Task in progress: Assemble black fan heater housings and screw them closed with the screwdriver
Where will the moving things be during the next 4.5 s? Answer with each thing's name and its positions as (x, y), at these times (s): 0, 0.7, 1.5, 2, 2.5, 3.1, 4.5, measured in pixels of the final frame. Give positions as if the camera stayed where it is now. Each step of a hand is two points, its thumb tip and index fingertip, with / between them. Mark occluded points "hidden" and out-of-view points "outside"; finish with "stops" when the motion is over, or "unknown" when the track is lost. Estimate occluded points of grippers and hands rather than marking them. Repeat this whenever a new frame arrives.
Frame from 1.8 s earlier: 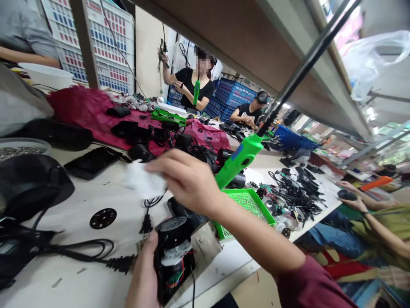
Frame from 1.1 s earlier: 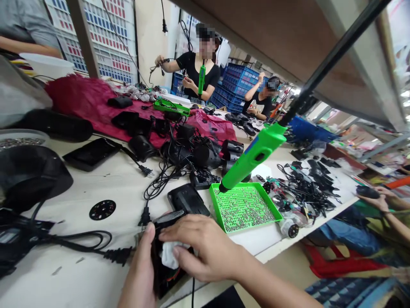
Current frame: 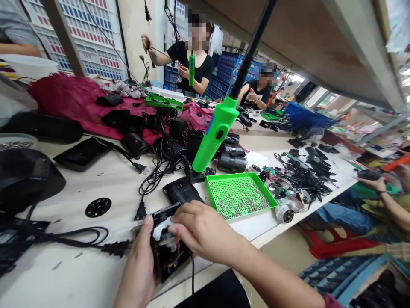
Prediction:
black heater housing with motor and cord: (170, 246) (170, 246) (174, 242) (167, 239) (166, 240) (164, 240) (168, 237)
white wiping cloth: (163, 228) (157, 217) (122, 224) outside hidden hidden hidden
left hand: (155, 213)/(160, 212) (153, 216)/(159, 206) (149, 215)/(159, 208) (143, 215)/(157, 209) unknown
right hand: (168, 229)/(170, 228) (157, 221)/(165, 209) (144, 210)/(123, 218) outside (200, 235)/(194, 233) (190, 244)/(186, 233) (190, 298)/(198, 283)

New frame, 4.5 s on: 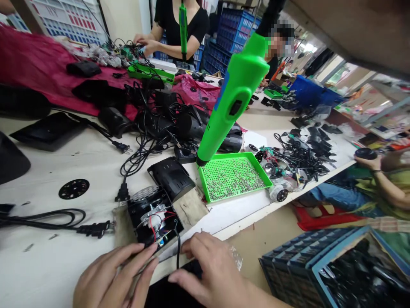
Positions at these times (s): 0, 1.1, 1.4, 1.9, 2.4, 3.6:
left hand: (149, 264)/(147, 249) (162, 259)/(165, 239) (166, 251)/(168, 232) (165, 249)/(167, 232) (164, 248)/(166, 231) (160, 248)/(165, 233)
right hand: (169, 278)/(181, 262) (181, 220)/(178, 216) (181, 215)/(180, 216) (188, 236)/(186, 220) (185, 221)/(185, 223) (186, 219)/(174, 220)

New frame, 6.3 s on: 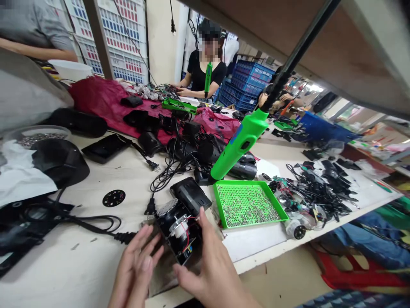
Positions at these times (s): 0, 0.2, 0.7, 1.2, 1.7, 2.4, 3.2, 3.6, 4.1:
black heater housing with motor and cord: (179, 230) (170, 238) (165, 238) (167, 238) (161, 243) (155, 243) (164, 241) (160, 238) (160, 237)
black vented housing cover: (191, 195) (191, 195) (188, 198) (194, 195) (187, 234) (174, 236) (172, 230) (164, 230) (163, 230)
right hand: (176, 268)/(203, 208) (165, 293)/(202, 212) (188, 218)/(198, 187) (196, 216)/(204, 188) (192, 277)/(209, 224) (175, 277)/(193, 223) (164, 282)/(192, 222) (183, 268)/(198, 224) (201, 247)/(199, 248)

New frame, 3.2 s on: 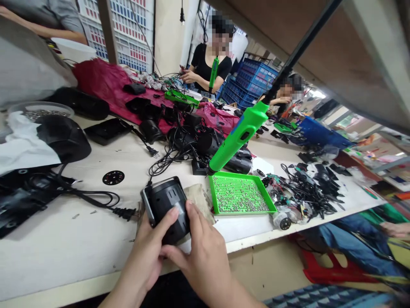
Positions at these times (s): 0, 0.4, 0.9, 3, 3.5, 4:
black heater housing with motor and cord: (160, 216) (157, 215) (156, 214) hidden (167, 226) (170, 227)
black vented housing cover: (168, 208) (160, 209) (160, 208) hidden (169, 224) (173, 225)
green electric screwdriver: (238, 137) (238, 137) (238, 137) (238, 137) (246, 157) (284, 175)
left hand: (178, 205)/(168, 197) (158, 202)/(164, 197) (158, 203)/(163, 197) unknown
right hand: (158, 247)/(186, 202) (176, 239)/(193, 204) (194, 224)/(191, 226) (242, 167)/(231, 147) (232, 170)/(229, 150) (269, 184)/(240, 162)

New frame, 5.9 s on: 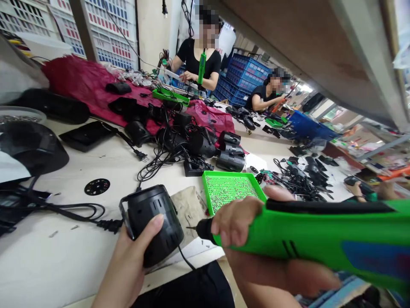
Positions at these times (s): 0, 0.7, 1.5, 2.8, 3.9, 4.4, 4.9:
black heater housing with motor and cord: (151, 227) (151, 232) (152, 231) (156, 230) (145, 236) stops
black vented housing cover: (154, 223) (154, 228) (155, 227) (159, 226) (148, 232) stops
green electric screwdriver: (314, 235) (273, 214) (248, 185) (320, 230) (288, 171) (225, 120) (225, 120)
left hand: (164, 211)/(152, 203) (162, 216)/(154, 205) (156, 210)/(153, 202) (166, 214)/(153, 204) (150, 225)/(144, 210) unknown
right hand: (330, 246)/(256, 211) (248, 257)/(219, 201) (221, 213)/(207, 179) unknown

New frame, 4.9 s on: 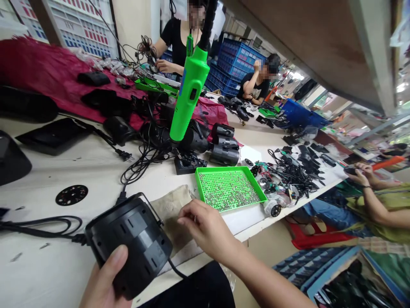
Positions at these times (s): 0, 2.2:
green electric screwdriver: (189, 94) (195, 139)
right hand: (179, 220)/(178, 223) (224, 132)/(177, 132)

